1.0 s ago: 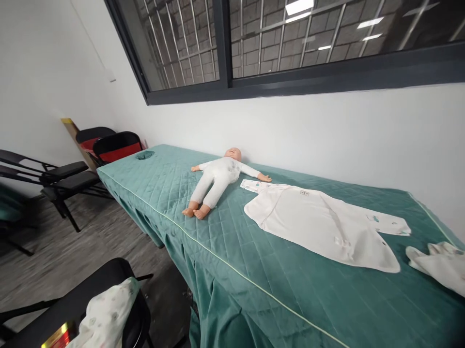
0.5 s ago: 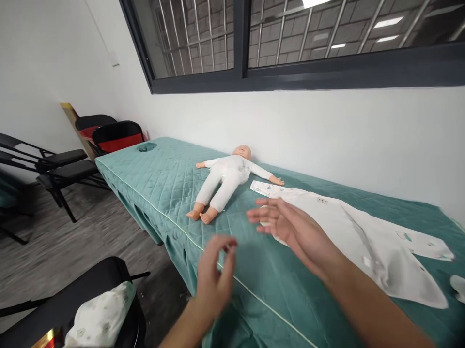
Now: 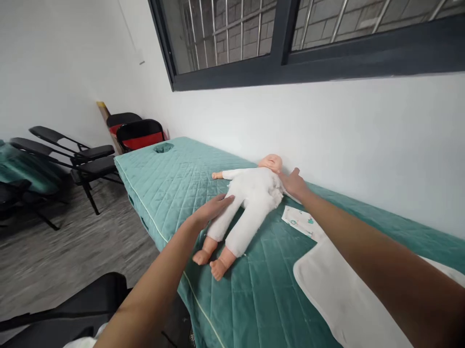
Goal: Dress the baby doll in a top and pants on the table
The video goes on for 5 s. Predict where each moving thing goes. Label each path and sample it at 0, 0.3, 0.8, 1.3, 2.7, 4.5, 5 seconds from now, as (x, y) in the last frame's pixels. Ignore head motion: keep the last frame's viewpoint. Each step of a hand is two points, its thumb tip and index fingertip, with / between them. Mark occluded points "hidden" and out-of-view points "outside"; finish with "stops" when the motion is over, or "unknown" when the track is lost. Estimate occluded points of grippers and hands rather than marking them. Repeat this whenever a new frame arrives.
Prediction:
baby doll with white cloth body: (255, 193) (254, 190) (382, 232) outside outside outside (439, 316)
white patterned baby top: (356, 290) (356, 290) (356, 290) (356, 290) (373, 320) (355, 304) outside

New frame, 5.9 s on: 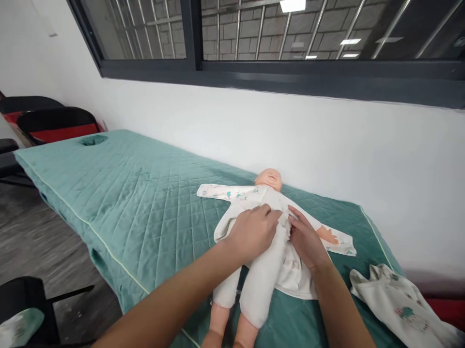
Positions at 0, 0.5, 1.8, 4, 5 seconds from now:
baby doll with white cloth body: (264, 215) (260, 221) (262, 224) (255, 228) (255, 228)
white patterned baby top: (245, 204) (242, 204) (243, 218) (273, 223) (257, 222)
left hand: (271, 219)/(276, 216) (231, 208)/(236, 208) (316, 229)/(314, 226) (280, 202)/(277, 200) (255, 190)/(263, 186)
right hand: (289, 215)/(287, 206) (289, 218)/(288, 207) (323, 237)/(320, 244) (277, 224)/(276, 207) (276, 220)/(270, 210)

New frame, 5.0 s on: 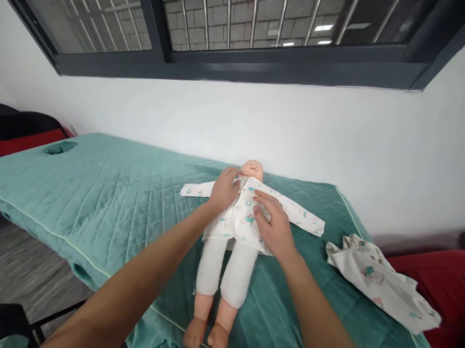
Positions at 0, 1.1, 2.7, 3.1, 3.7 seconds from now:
baby doll with white cloth body: (238, 217) (238, 217) (248, 201) (248, 199) (243, 207)
white patterned baby top: (240, 212) (233, 213) (250, 195) stops
left hand: (237, 181)/(244, 177) (210, 241)/(216, 220) (241, 180)/(248, 181) (239, 181)/(245, 183) (199, 185)/(189, 178)
right hand: (257, 207)/(251, 199) (266, 248)/(266, 235) unknown

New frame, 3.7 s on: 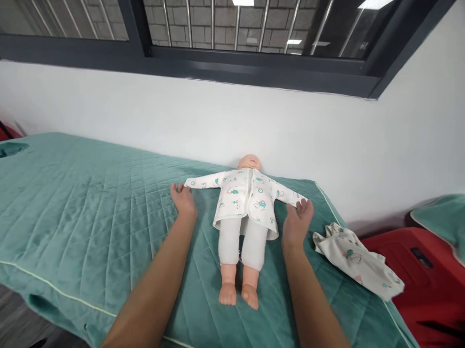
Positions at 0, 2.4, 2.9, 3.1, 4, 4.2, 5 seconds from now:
white patterned baby top: (248, 195) (221, 192) stops
white patterned baby pants: (357, 260) (292, 251) (261, 281) (242, 308) outside outside (233, 326)
left hand: (188, 187)/(176, 181) (263, 293)/(263, 248) (218, 271)/(215, 252) (240, 307)/(234, 281) unknown
right hand: (290, 204)/(306, 198) (312, 269)/(276, 245) (312, 318)/(291, 247) unknown

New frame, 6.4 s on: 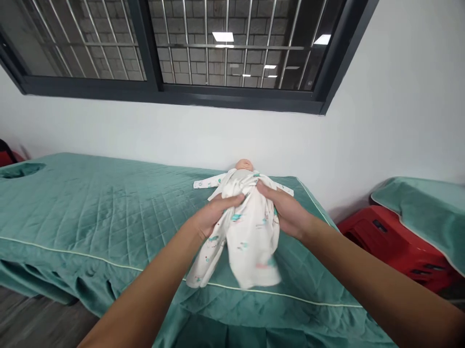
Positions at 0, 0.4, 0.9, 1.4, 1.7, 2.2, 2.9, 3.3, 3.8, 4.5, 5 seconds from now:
white patterned baby pants: (243, 229) (239, 241) (243, 260) (250, 250) (250, 232) (248, 220) (240, 211) (237, 209) (241, 216) (243, 216) (242, 211)
left hand: (247, 200)/(254, 197) (247, 211)/(247, 208) (252, 237)/(256, 234) (260, 230)/(262, 228) (263, 207)/(261, 207) (260, 194)/(261, 195) (244, 189)/(243, 193) (241, 187)/(244, 189) (249, 195)/(250, 197) (249, 204)/(249, 206) (242, 190)/(244, 197)
right hand: (256, 182)/(244, 187) (250, 218)/(244, 219) (258, 241)/(253, 242) (269, 230)/(262, 234) (270, 218)/(264, 215) (265, 198)/(261, 199) (256, 203)/(257, 199) (241, 191)/(241, 195) (253, 187)/(247, 188) (252, 185)/(244, 185) (249, 195)/(243, 193)

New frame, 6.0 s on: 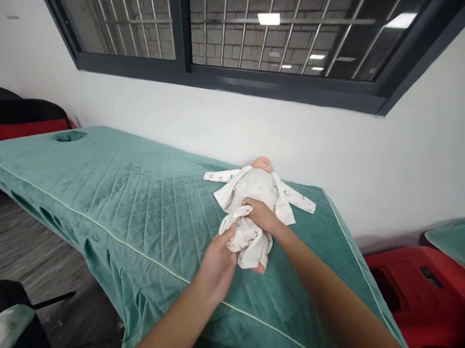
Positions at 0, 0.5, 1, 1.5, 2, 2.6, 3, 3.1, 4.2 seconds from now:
white patterned baby pants: (246, 236) (245, 251) (245, 250) (245, 244) (240, 240) (241, 232) (244, 231) stops
left hand: (239, 221)/(245, 215) (228, 260)/(228, 257) (233, 255)/(233, 255) (228, 235)/(229, 237) (225, 217)/(224, 223) (226, 204)/(228, 203) (228, 199)/(232, 194) (228, 198)/(232, 194) (228, 206)/(230, 204)
right hand: (243, 210)/(243, 211) (246, 220)/(241, 219) (246, 224)/(242, 223) (244, 224)/(246, 223) (249, 222)/(246, 220) (249, 216)/(249, 214) (252, 210)/(254, 209) (253, 210)/(253, 209) (256, 199)/(263, 214)

